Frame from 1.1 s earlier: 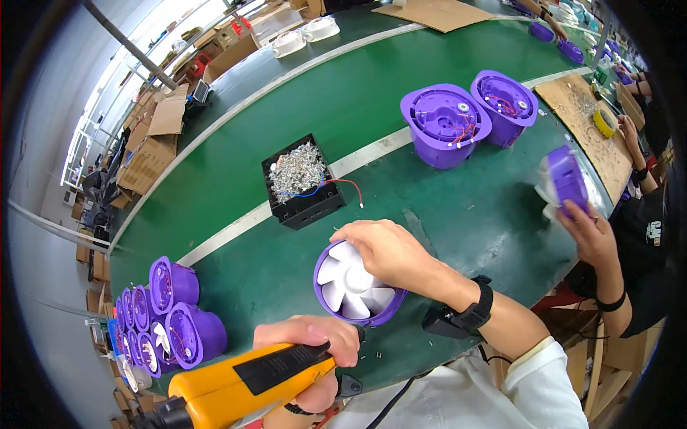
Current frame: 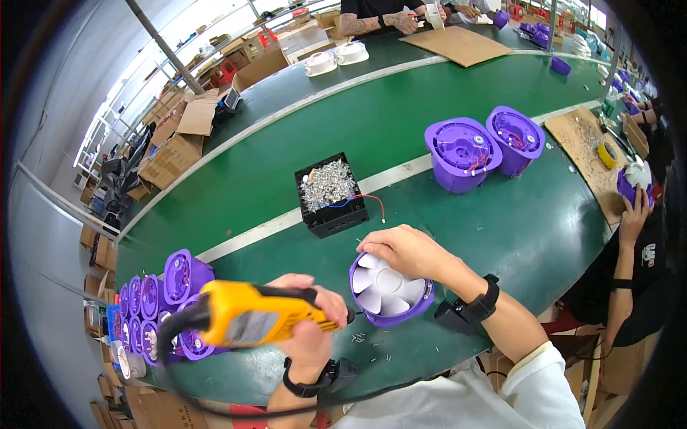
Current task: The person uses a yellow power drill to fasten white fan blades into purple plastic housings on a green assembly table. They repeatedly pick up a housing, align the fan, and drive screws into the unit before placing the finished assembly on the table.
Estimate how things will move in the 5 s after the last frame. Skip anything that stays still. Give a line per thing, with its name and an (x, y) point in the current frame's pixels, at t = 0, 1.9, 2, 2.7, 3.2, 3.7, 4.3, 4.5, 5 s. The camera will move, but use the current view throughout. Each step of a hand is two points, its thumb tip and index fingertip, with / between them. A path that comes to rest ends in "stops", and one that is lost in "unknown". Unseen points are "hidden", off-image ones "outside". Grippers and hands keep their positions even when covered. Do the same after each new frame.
yellow power drill: (268, 315) (335, 344) (327, 346) (363, 327) (296, 320) (274, 312) (263, 282) (194, 348) (207, 360)
purple housing with white fan: (391, 287) (400, 278) (401, 275) (400, 277) (396, 281) (393, 284) (393, 284) (397, 281) (389, 280)
left hand: (298, 333)/(298, 276) (388, 362)/(382, 299) (381, 370)/(377, 296) (430, 343)/(409, 291) (350, 324)/(327, 275) (327, 308)/(310, 258) (299, 297)/(291, 249) (228, 361)/(225, 288) (224, 373)/(234, 320)
right hand: (368, 248)/(367, 248) (403, 240)/(389, 236) (403, 240)/(390, 235) (401, 239)/(389, 235) (399, 239)/(389, 236) (402, 240)/(393, 238) (402, 241)/(393, 239) (400, 239)/(394, 236) (403, 231)/(403, 234)

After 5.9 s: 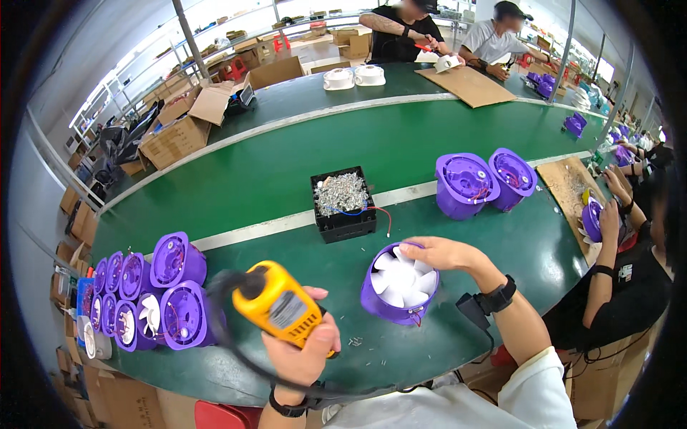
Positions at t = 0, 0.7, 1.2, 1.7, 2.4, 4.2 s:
yellow power drill: (281, 309) (351, 299) (362, 289) (277, 301) (226, 351) (184, 420)
purple housing with white fan: (400, 283) (397, 288) (417, 283) (543, 229) (535, 231) (535, 231)
purple housing with white fan: (190, 315) (190, 315) (190, 315) (190, 315) (190, 315) (248, 320)
left hand: (329, 321)/(316, 291) (372, 306)/(364, 295) (379, 302)/(373, 287) (325, 335)/(308, 288) (272, 371)/(250, 316) (198, 412)/(169, 391)
right hand: (402, 246)/(402, 250) (411, 245)/(400, 265) (440, 273)/(435, 255) (530, 248)/(552, 206) (500, 273)/(509, 249) (264, 308)/(275, 290)

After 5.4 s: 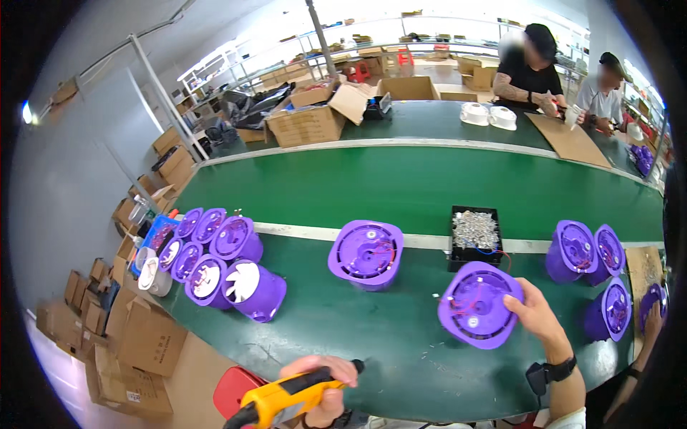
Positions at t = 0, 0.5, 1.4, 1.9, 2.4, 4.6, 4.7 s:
yellow power drill: (292, 396) (338, 391) (386, 386) (367, 389) (392, 350) (447, 337) (452, 337)
purple housing with white fan: (480, 305) (483, 312) (502, 310) (489, 314) (508, 311) (530, 314) (533, 313)
left hand: (333, 396)/(304, 355) (381, 389)/(359, 355) (424, 374)/(407, 350) (413, 378)/(389, 348) (436, 370)/(419, 312) (481, 358)/(471, 313) (485, 357)/(473, 313)
right hand: (504, 300)/(503, 287) (489, 355)/(492, 326) (542, 277)/(533, 289) (536, 287)/(529, 284) (505, 297)/(496, 285) (515, 306)/(505, 298) (514, 305)/(505, 298)

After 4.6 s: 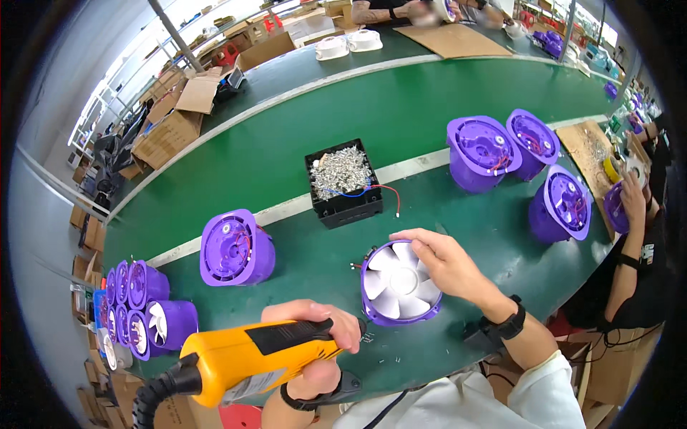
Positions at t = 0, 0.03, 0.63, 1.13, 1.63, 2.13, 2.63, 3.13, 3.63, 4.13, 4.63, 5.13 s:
yellow power drill: (260, 357) (264, 357) (313, 352) (283, 315) (250, 330) (258, 326) (280, 363) (314, 361) (263, 337) (264, 323) (268, 311) (276, 292)
left hand: (313, 379)/(308, 305) (316, 378)/(311, 304) (389, 353)/(359, 299) (341, 325)/(317, 273) (302, 338)/(288, 272) (320, 339)/(312, 273) (338, 388)/(336, 309) (384, 377)/(368, 304) (330, 343)/(308, 278) (328, 332)/(311, 269) (336, 319)/(316, 257) (356, 298)/(328, 251)
right hand: (419, 245)/(404, 239) (417, 245)/(403, 239) (413, 243)/(400, 241) (395, 265)/(399, 233) (387, 295)/(395, 236) (404, 315)/(398, 245) (413, 316)/(377, 261) (411, 316)/(378, 261) (407, 315)/(380, 255) (406, 306)/(390, 242) unknown

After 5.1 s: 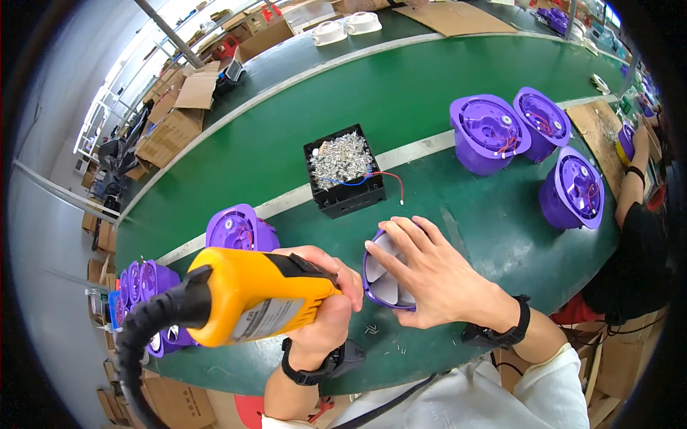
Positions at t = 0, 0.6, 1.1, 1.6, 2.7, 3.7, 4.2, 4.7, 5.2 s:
yellow power drill: (261, 295) (225, 314) (230, 297) (242, 297) (237, 320) (232, 332) (229, 323) (342, 259) (342, 262)
purple housing with white fan: (399, 270) (384, 271) (391, 270) (392, 270) (393, 269) (390, 268) (395, 268) (396, 268) (399, 263)
left hand: (340, 301)/(315, 249) (272, 319)/(264, 258) (282, 307)/(276, 249) (299, 306)/(295, 251) (280, 335)/(268, 267) (272, 338)/(260, 277) (282, 325)/(260, 293) (364, 276)/(353, 256) (364, 278)/(353, 258)
right hand: (402, 306)/(379, 243) (407, 304)/(375, 239) (402, 302)/(378, 239) (401, 305)/(379, 244) (395, 308)/(383, 246) (397, 305)/(379, 250) (427, 279)/(448, 216) (422, 219)/(422, 234) (408, 241)/(423, 243)

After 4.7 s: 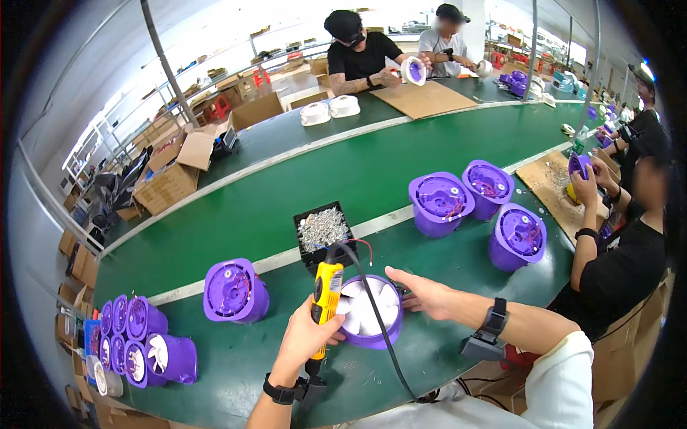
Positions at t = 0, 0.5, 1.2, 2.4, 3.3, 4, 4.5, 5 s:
yellow power drill: (325, 306) (325, 307) (325, 296) (261, 373) (264, 375) (226, 379) (219, 412) outside
purple housing with white fan: (368, 311) (371, 308) (379, 304) (415, 300) (477, 264) (515, 235) stops
left hand: (343, 317)/(333, 304) (344, 319)/(334, 306) (346, 312)/(332, 297) (264, 366)/(217, 342) (245, 388)/(210, 354) (229, 374)/(186, 349) (216, 424)/(171, 392) outside
right hand: (387, 271)/(389, 287) (377, 290)/(390, 296) (389, 269)/(375, 287) (419, 348)/(411, 327) (458, 313)/(463, 288) (418, 344)/(435, 302) (396, 393)/(385, 351) (324, 351)/(321, 309)

